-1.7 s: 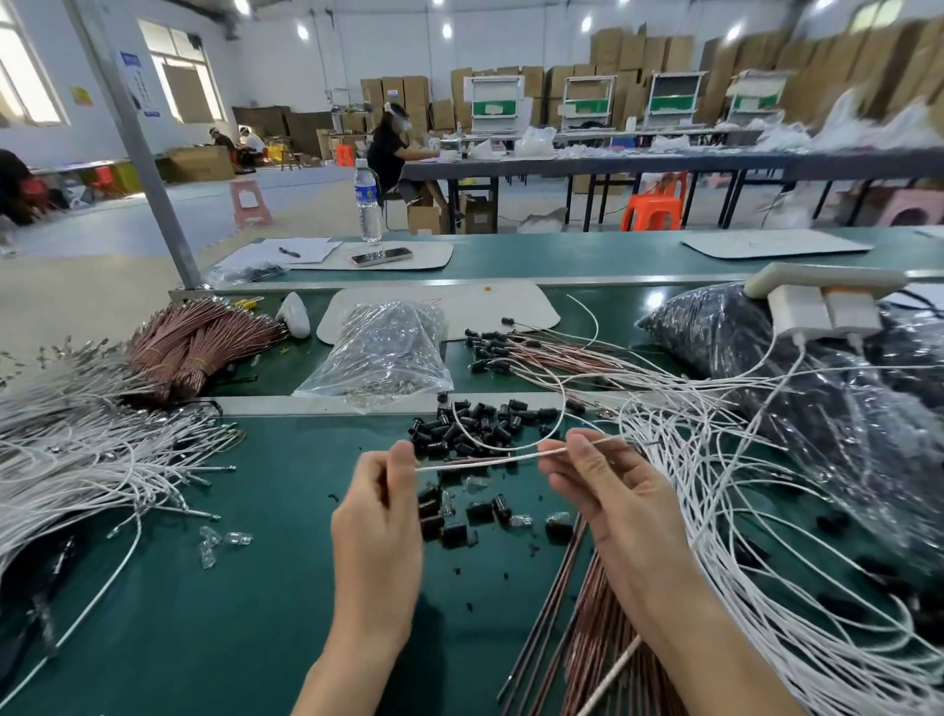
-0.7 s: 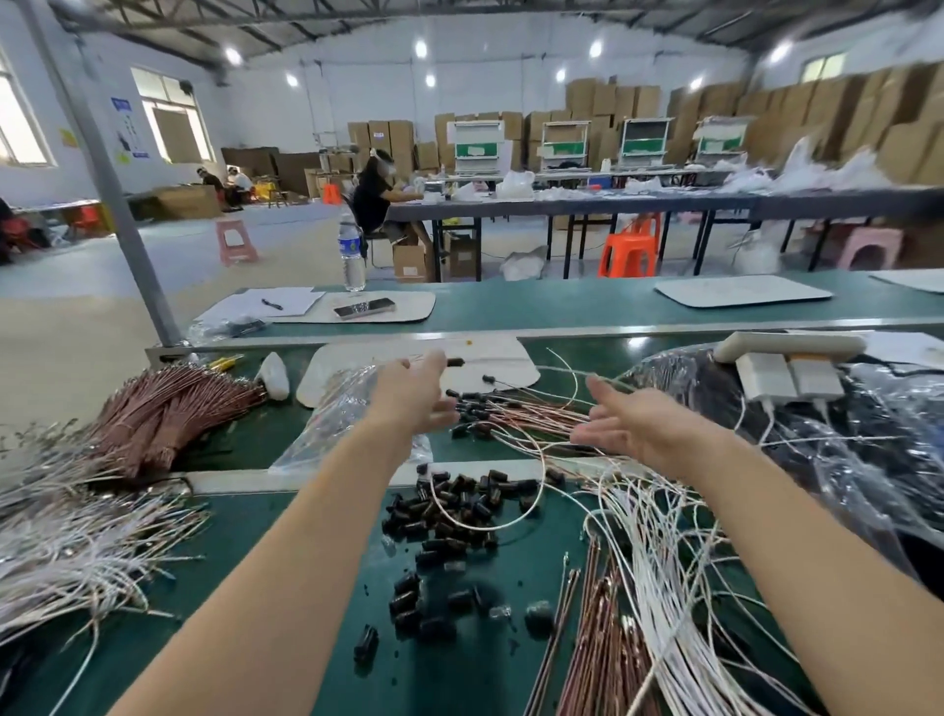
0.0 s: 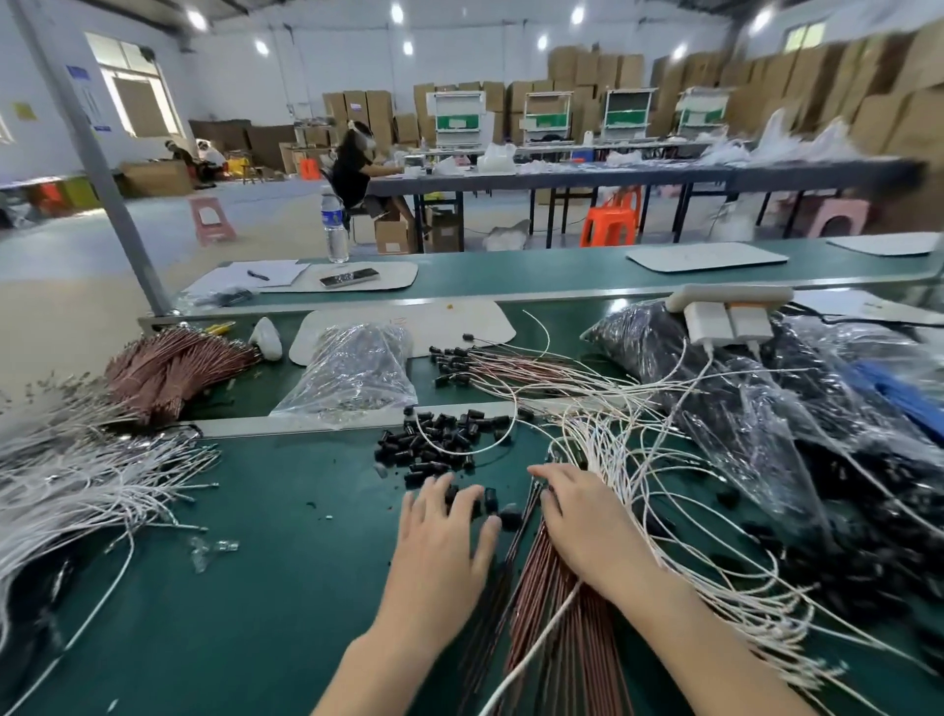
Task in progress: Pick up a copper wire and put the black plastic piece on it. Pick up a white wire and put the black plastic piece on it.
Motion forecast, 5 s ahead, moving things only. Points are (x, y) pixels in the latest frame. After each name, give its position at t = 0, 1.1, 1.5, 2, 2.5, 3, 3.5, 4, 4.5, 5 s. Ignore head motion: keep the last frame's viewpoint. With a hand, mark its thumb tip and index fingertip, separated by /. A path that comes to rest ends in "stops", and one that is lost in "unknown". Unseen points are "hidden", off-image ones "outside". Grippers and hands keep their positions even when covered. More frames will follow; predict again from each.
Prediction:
copper wire: hidden (362, 469) (368, 479) (392, 480) (418, 484) (495, 459) (677, 412) (741, 431) (731, 436) (599, 418)
black plastic socket: hidden (499, 510) (494, 500) (518, 449) (481, 467) (484, 464) (626, 436) (655, 447) (651, 444) (557, 452)
white wire: hidden hidden hidden hidden hidden hidden hidden hidden (568, 407) (348, 518)
left hand: (492, 512)/(481, 485) (382, 471)/(388, 464) (398, 470)/(401, 468) (421, 476)/(425, 471) (441, 484)/(448, 477) (440, 486)/(450, 483) (495, 512)/(501, 516) (584, 476)/(563, 490) (534, 364)/(534, 387) (311, 525)/(296, 501)
right hand: (543, 480)/(530, 452) (508, 493)/(494, 481) (501, 500)/(498, 483) (523, 448)/(510, 438) (488, 471)/(482, 455) (490, 470)/(482, 450) (628, 436)/(629, 415) (657, 442)/(663, 428) (652, 441)/(655, 425) (554, 453)/(551, 431)

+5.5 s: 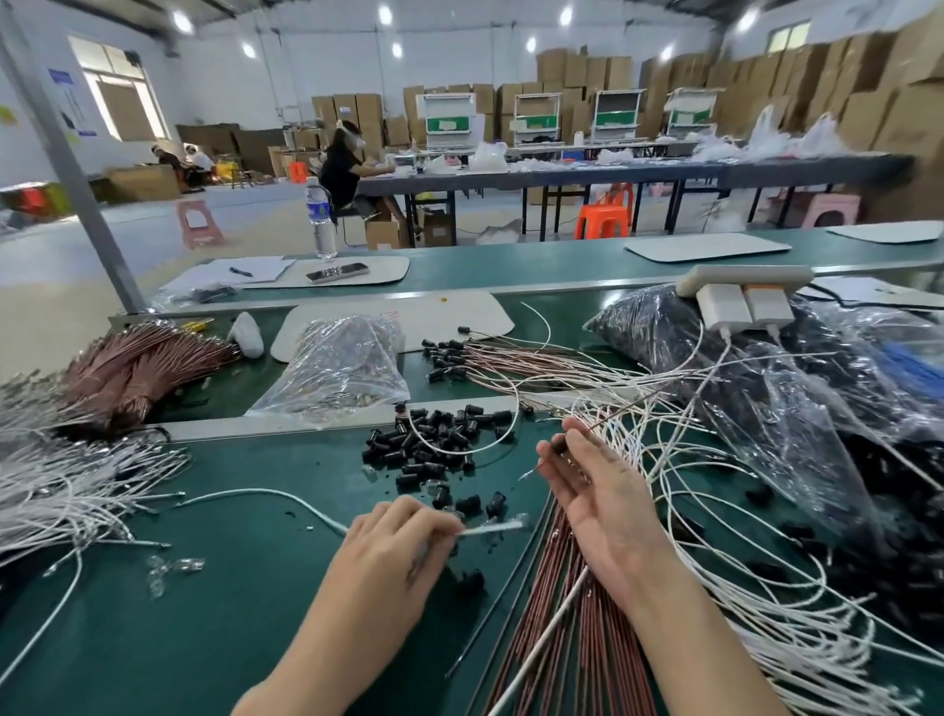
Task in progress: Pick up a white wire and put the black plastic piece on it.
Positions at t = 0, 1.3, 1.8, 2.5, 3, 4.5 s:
copper wire: (609, 418) (570, 427) (558, 440) (554, 444) (543, 448) (458, 456)
black plastic socket: (561, 444) (523, 457) (510, 465) (510, 467) (500, 475) (387, 464)
white wire: (336, 524) (336, 535) (338, 532) (341, 534) (338, 535) (545, 434)
left hand: (453, 547)/(462, 537) (453, 507)/(461, 505) (450, 505)/(460, 501) (453, 517)/(459, 514) (450, 508)/(458, 505) (369, 477)/(378, 454)
right hand: (568, 441)/(554, 426) (530, 453)/(513, 441) (520, 461)/(505, 453) (517, 463)/(502, 459) (506, 473)/(488, 460) (650, 410)/(629, 414)

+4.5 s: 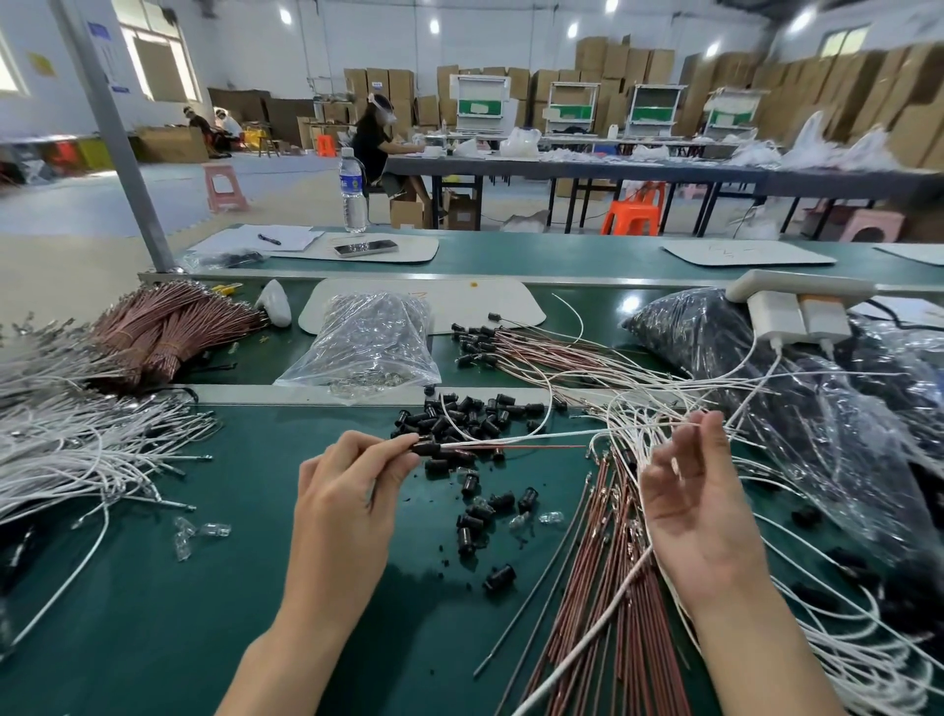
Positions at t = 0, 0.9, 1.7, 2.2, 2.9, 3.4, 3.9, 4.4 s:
copper wire: (499, 446) (558, 477) (587, 456) (585, 459) (580, 461) (581, 454) (586, 454) (593, 462)
black plastic socket: (425, 447) (491, 485) (536, 468) (533, 471) (527, 478) (530, 472) (535, 469) (541, 475)
white wire: (590, 431) (618, 485) (626, 474) (624, 476) (620, 478) (620, 473) stops
left hand: (407, 459)/(414, 436) (480, 495)/(495, 475) (480, 483)/(497, 485) (482, 486)/(495, 499) (470, 482)/(483, 501) (471, 486)/(482, 505) (482, 490)/(491, 502) (486, 489)/(494, 499)
right hand: (709, 417)/(685, 418) (497, 479)/(480, 463) (508, 480)/(511, 460) (506, 480)/(510, 460) (500, 493)/(505, 438) (504, 490)/(506, 451) (506, 485)/(509, 460) (494, 486)/(483, 479)

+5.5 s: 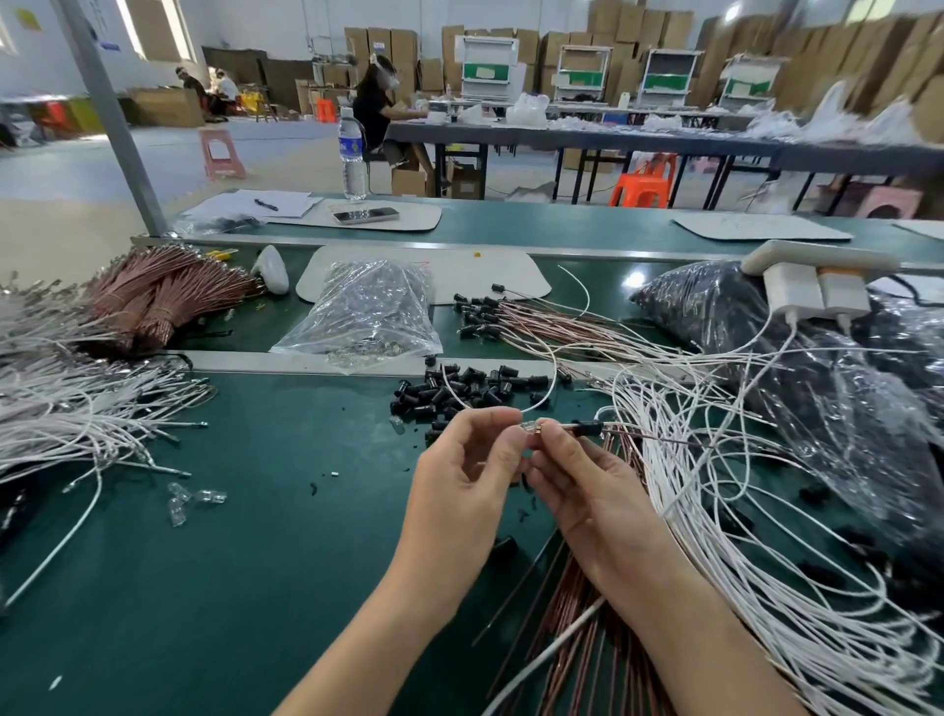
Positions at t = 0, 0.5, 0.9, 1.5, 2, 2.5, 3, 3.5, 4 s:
copper wire: (619, 433) (624, 432) (622, 433) (623, 435) (619, 435) (620, 440) (607, 430) (603, 430) (598, 441)
black plastic socket: (586, 428) (590, 429) (590, 429) (588, 430) (587, 431) (590, 436) (571, 426) (538, 437) (523, 438)
white wire: (649, 438) (654, 440) (652, 441) (652, 441) (649, 440) (649, 443) (641, 432) (636, 424) (637, 437)
left hand: (520, 433)/(526, 420) (527, 442)/(531, 430) (525, 440)/(530, 430) (527, 443)/(535, 434) (519, 444)/(529, 433) (526, 460)/(533, 431) (511, 450)/(512, 436) (519, 457)/(522, 445) (507, 452)/(515, 434)
right hand: (546, 432)/(530, 430) (545, 432)/(532, 431) (546, 433)/(533, 431) (544, 438)/(530, 432) (541, 440)/(525, 434) (539, 438)/(521, 439) (563, 409)/(525, 413) (554, 423)/(515, 425) (543, 429)/(521, 420)

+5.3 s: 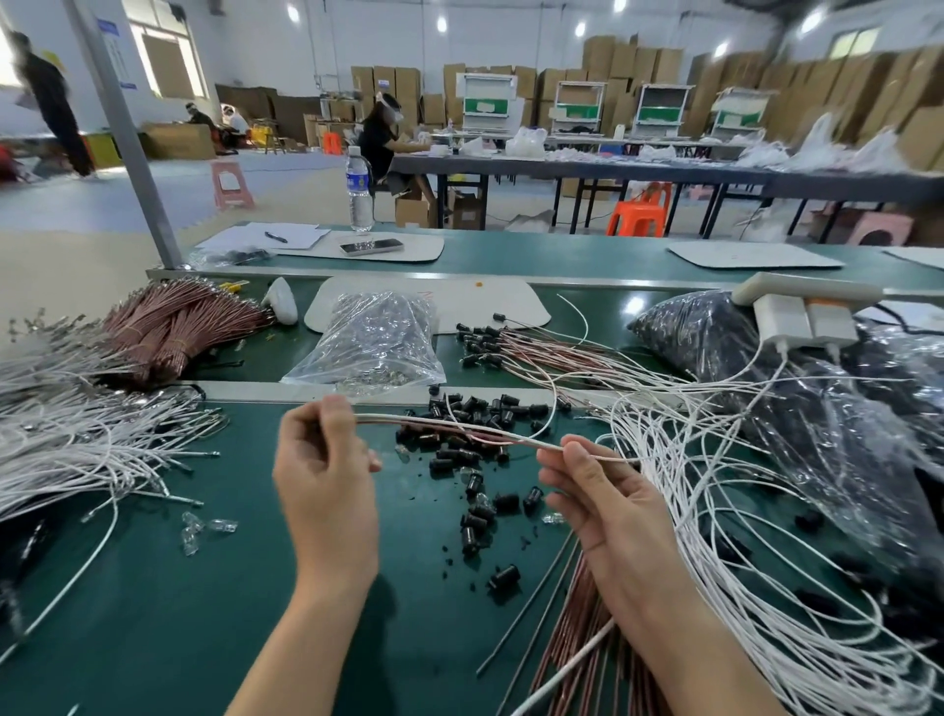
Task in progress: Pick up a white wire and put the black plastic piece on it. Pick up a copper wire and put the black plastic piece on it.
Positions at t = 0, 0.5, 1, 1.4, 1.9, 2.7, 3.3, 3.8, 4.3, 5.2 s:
copper wire: (435, 428) (489, 323) hidden hidden hidden hidden hidden hidden hidden hidden
black plastic socket: (322, 421) (377, 331) hidden hidden hidden hidden hidden hidden hidden hidden
white wire: (509, 435) (587, 308) hidden hidden hidden hidden hidden hidden hidden hidden
copper wire: hidden hidden hidden hidden (577, 563) (388, 458) (392, 444) (422, 445) (442, 451) (445, 447)
black plastic socket: hidden hidden hidden hidden hidden (510, 509) (576, 458) (563, 454) (555, 460) (557, 446)
left hand: (338, 394)/(354, 412) (359, 305)/(390, 331) (457, 364)/(455, 370) (580, 577)/(543, 571) (565, 565)/(564, 586) (341, 444)/(354, 454) (379, 433)/(384, 438) (404, 432)/(404, 439) (430, 441)/(427, 439) (436, 444)/(447, 449)
right hand: (572, 458)/(557, 441) (684, 298)/(650, 293) (638, 394)/(624, 404) (613, 438)/(591, 426) (660, 466)/(642, 432) (521, 519)/(515, 507) (588, 448)/(555, 444) (579, 445)/(546, 440) (569, 448)/(532, 449) (558, 456)/(545, 428)

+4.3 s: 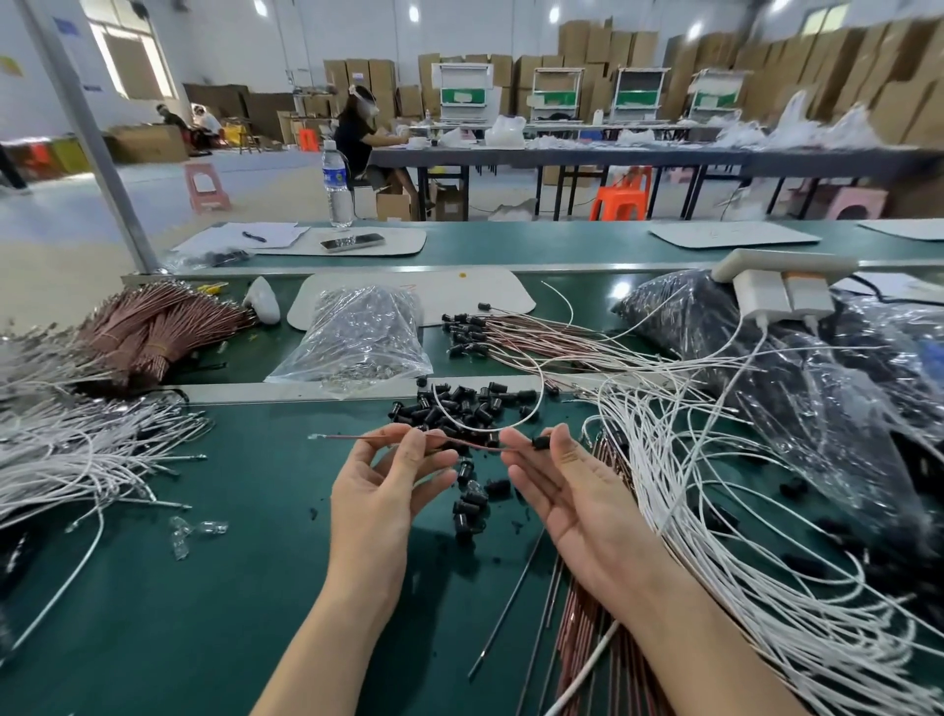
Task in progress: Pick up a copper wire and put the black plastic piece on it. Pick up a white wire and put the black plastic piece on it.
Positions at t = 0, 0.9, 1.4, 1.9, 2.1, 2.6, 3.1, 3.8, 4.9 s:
copper wire: (428, 440) (431, 435) (433, 452) (548, 434) (571, 432) (787, 455) (809, 458) (727, 429) (649, 399)
black plastic socket: (541, 443) (542, 428) (498, 454) (525, 440) (499, 457) (710, 439) (701, 433) (650, 425) (578, 436)
left hand: (415, 430)/(412, 429) (421, 433)/(433, 438) (468, 450)/(480, 451) (446, 439)/(455, 445) (485, 461)/(494, 463) (601, 413)/(596, 444) (598, 421)/(602, 430) (277, 452)/(258, 462) (531, 466)/(542, 453)
right hand: (554, 430)/(519, 433) (544, 438)/(530, 412) (503, 467)/(486, 437) (527, 450)/(509, 422) (510, 458)/(487, 437) (738, 437)/(730, 417) (722, 429)/(717, 409) (648, 416)/(641, 399) (573, 437)/(554, 425)

